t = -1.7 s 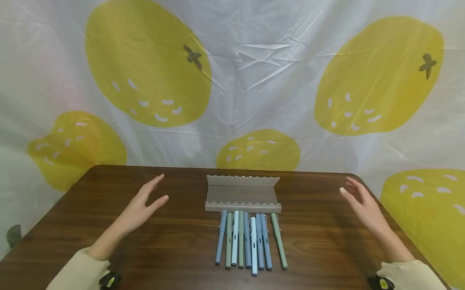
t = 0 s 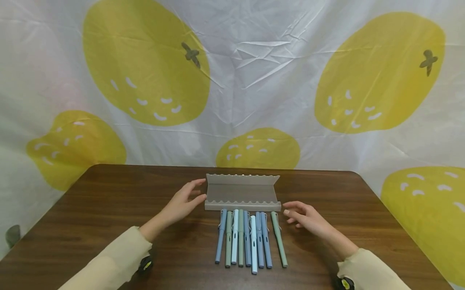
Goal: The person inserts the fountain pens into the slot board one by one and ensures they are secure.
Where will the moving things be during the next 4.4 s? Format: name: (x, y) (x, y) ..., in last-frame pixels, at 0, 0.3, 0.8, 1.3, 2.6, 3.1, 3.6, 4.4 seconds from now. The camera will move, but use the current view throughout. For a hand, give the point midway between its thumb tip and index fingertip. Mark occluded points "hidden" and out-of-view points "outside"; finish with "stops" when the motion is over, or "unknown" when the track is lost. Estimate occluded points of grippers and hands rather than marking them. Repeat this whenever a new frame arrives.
green fountain pen: (279, 239) (279, 239) (279, 240) (279, 240) (284, 242) (287, 235) (284, 215) (281, 189)
left hand: (210, 185) (212, 181) (212, 175) (215, 170) (213, 171) stops
right hand: (285, 205) (279, 208) (274, 212) (272, 213) (271, 216) (276, 204) (280, 187) (280, 166)

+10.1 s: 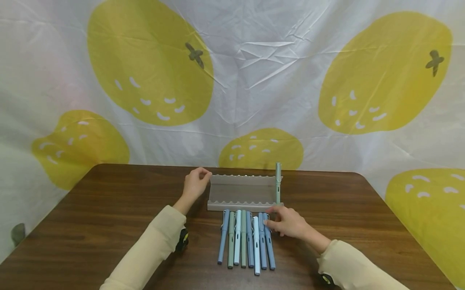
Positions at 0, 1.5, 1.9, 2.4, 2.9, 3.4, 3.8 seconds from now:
blue fountain pen: (269, 241) (287, 239) (285, 231) (280, 212) (277, 197) (275, 186) hidden
right hand: (266, 213) (273, 211) (275, 200) (275, 184) (273, 172) (272, 162) unknown

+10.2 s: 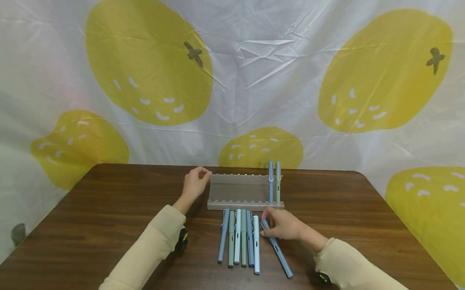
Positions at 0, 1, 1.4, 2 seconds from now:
blue fountain pen: (277, 248) (279, 230) (277, 220) (273, 204)
right hand: (263, 221) (270, 199) (271, 191) (270, 177)

